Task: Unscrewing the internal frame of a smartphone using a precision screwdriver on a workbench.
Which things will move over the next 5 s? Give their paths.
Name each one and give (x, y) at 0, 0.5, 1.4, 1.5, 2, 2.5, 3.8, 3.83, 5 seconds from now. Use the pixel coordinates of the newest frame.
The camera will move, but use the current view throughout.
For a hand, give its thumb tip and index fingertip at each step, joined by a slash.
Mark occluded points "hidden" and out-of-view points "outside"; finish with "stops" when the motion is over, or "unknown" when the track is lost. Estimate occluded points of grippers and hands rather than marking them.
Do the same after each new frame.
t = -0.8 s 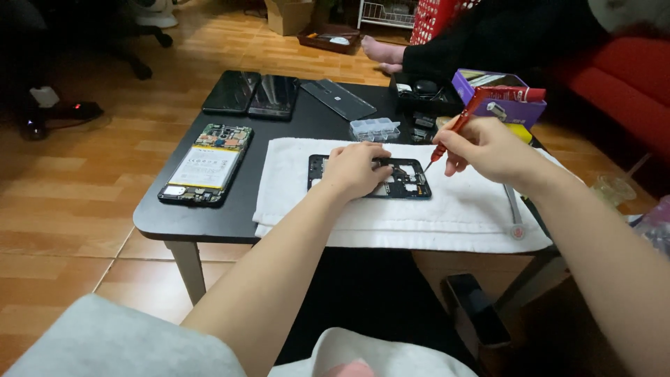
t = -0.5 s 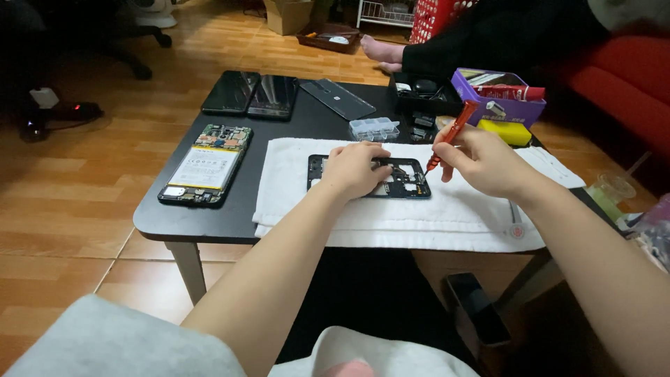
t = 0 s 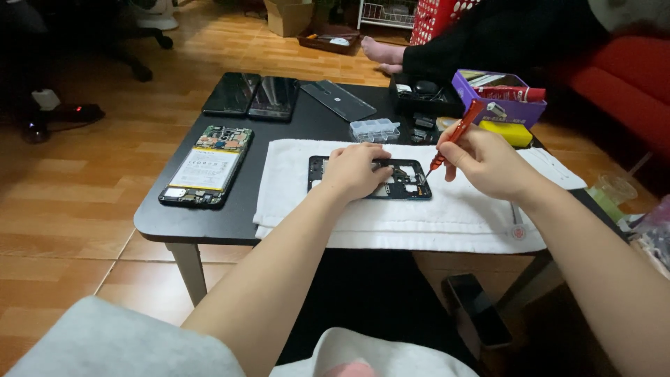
red precision screwdriver: (453, 137) (449, 140) (457, 141) (447, 142) (435, 181) (464, 161) stops
left hand: (388, 170)/(390, 155) (388, 169)/(389, 155) (388, 169)/(389, 155) (387, 169)/(389, 157) (391, 168)/(389, 157) (405, 178)/(388, 158) stops
right hand: (443, 144)/(436, 150) (441, 147)/(435, 152) (428, 151)/(450, 166) (431, 150)/(446, 171) (459, 184)/(472, 192) (449, 136)/(447, 129) (443, 166)/(446, 160) (442, 167)/(445, 162) (437, 177)/(440, 173)

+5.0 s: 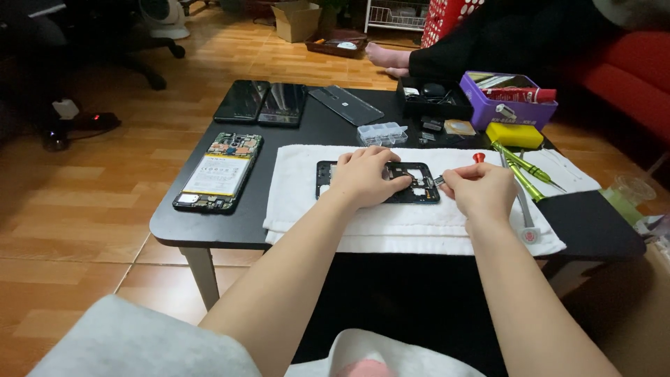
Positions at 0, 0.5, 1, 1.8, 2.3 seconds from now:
right hand: (446, 179)/(449, 175) (448, 179)/(449, 174) (447, 181)/(448, 173) (460, 178)/(468, 167) (454, 178)/(460, 168)

